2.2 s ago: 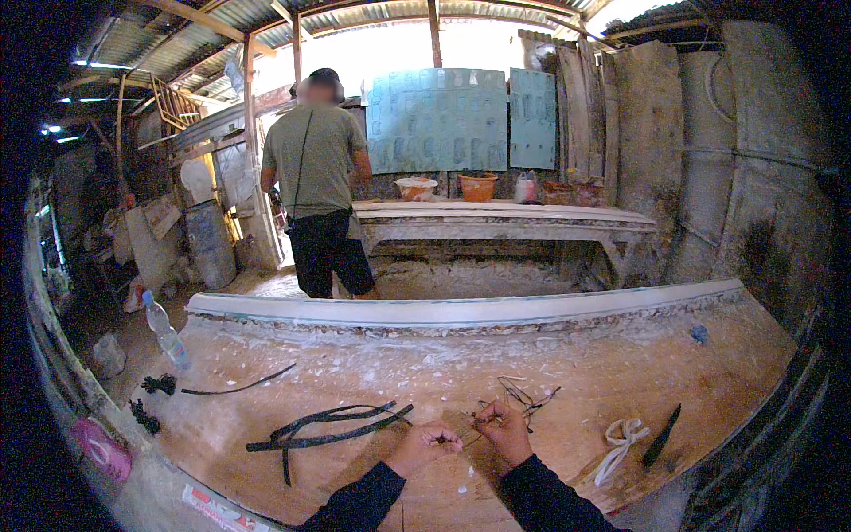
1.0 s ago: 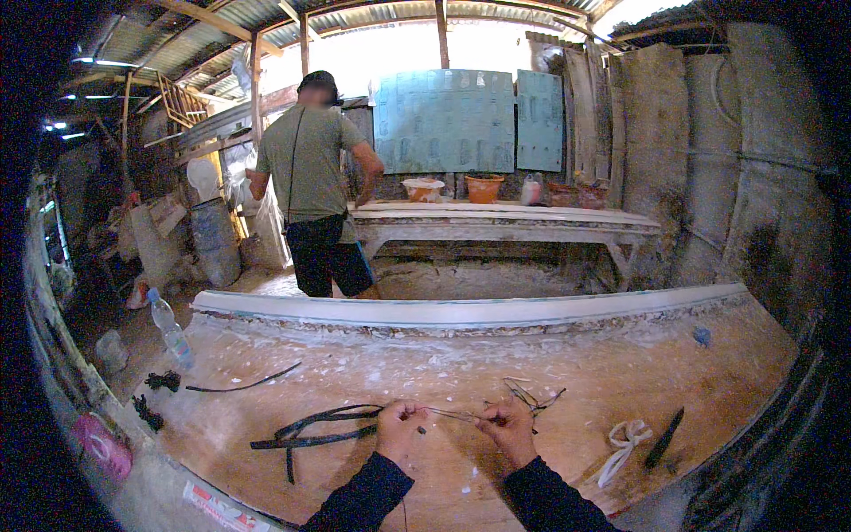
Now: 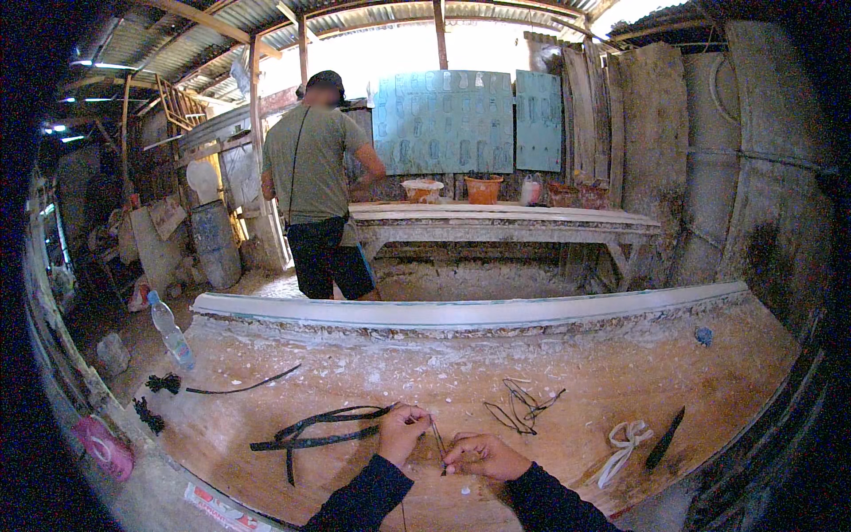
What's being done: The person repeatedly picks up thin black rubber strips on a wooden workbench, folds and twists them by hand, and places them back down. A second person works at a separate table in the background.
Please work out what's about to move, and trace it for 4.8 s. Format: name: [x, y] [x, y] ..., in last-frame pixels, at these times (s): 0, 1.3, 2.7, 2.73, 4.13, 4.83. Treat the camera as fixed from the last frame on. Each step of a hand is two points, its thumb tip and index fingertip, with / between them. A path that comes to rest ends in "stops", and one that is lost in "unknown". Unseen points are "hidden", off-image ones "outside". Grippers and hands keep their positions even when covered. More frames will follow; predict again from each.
thin dark string-like strip: [439, 443] [486, 444] [432, 428] [432, 428] [514, 386] [504, 393]
left hand: [429, 419]/[428, 419] [486, 477]/[482, 475] [410, 408]/[409, 408] [410, 408]/[409, 407] [367, 409]/[363, 394] [348, 410]/[348, 405]
right hand: [451, 470]/[447, 465] [478, 420]/[477, 411] [451, 452]/[455, 449] [451, 452]/[456, 450] [525, 393]/[529, 390] [498, 412]/[499, 404]

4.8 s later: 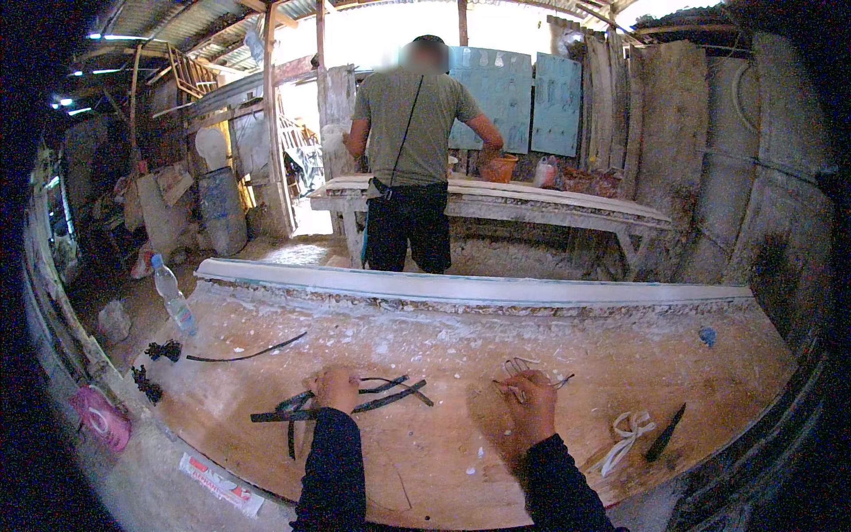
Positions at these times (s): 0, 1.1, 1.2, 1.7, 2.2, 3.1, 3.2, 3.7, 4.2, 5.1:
long flat black rubber strip: [362, 379] [447, 396] [456, 403] [462, 405] [466, 405] [465, 406] [466, 406] [465, 406] [466, 409] [479, 412]
left hand: [353, 382]/[353, 376] [446, 392]/[449, 396] [444, 393]/[447, 394] [448, 397]/[450, 397] [449, 397]/[451, 398] [455, 403]/[458, 405] [455, 401]/[457, 403] [461, 408]/[461, 405] [458, 411]/[459, 409] [468, 416]/[466, 418]
right hand: [506, 392]/[508, 384] [466, 423]/[472, 416] [467, 422]/[473, 414] [464, 417]/[465, 407] [470, 414]/[475, 404] [469, 416]/[468, 414] [471, 413]/[469, 413] [473, 411]/[470, 413] [471, 412]/[468, 414] [471, 409]/[476, 409]

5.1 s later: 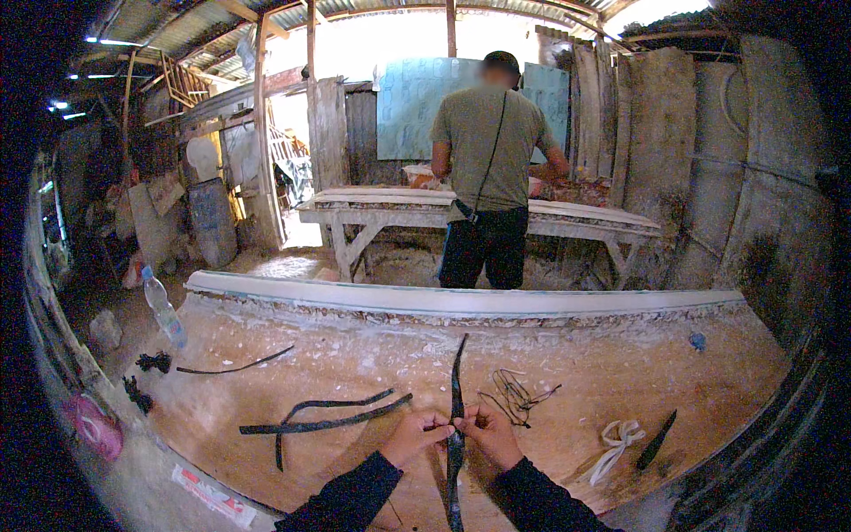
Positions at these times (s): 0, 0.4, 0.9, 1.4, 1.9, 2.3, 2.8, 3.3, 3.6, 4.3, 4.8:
long flat black rubber strip: [456, 426] [454, 422] [457, 424] [455, 424] [455, 426] [452, 425] [455, 425] [464, 436] [460, 441] [457, 444] [447, 445]
right hand: [457, 421]/[462, 421] [464, 416]/[462, 421] [470, 410]/[466, 418] [469, 411]/[467, 420] [461, 417]/[467, 429] [459, 420]/[464, 430] [467, 418]/[467, 421] [467, 414]/[469, 418] [461, 421]/[467, 427] [467, 414]/[467, 420] [451, 428]/[455, 435]

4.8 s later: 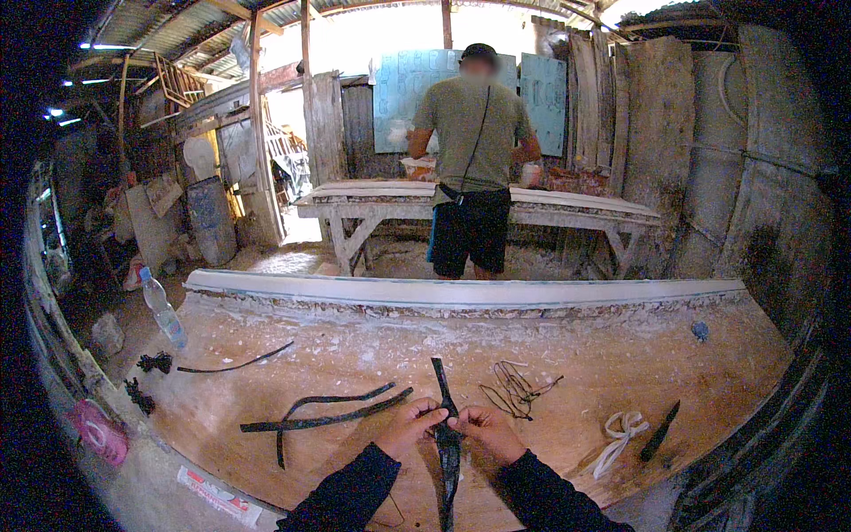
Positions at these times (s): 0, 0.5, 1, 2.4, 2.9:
left hand: [445, 411]/[445, 417] [443, 409]/[439, 416] [440, 410]/[435, 414] [428, 395]/[430, 399] [451, 413]/[446, 420]

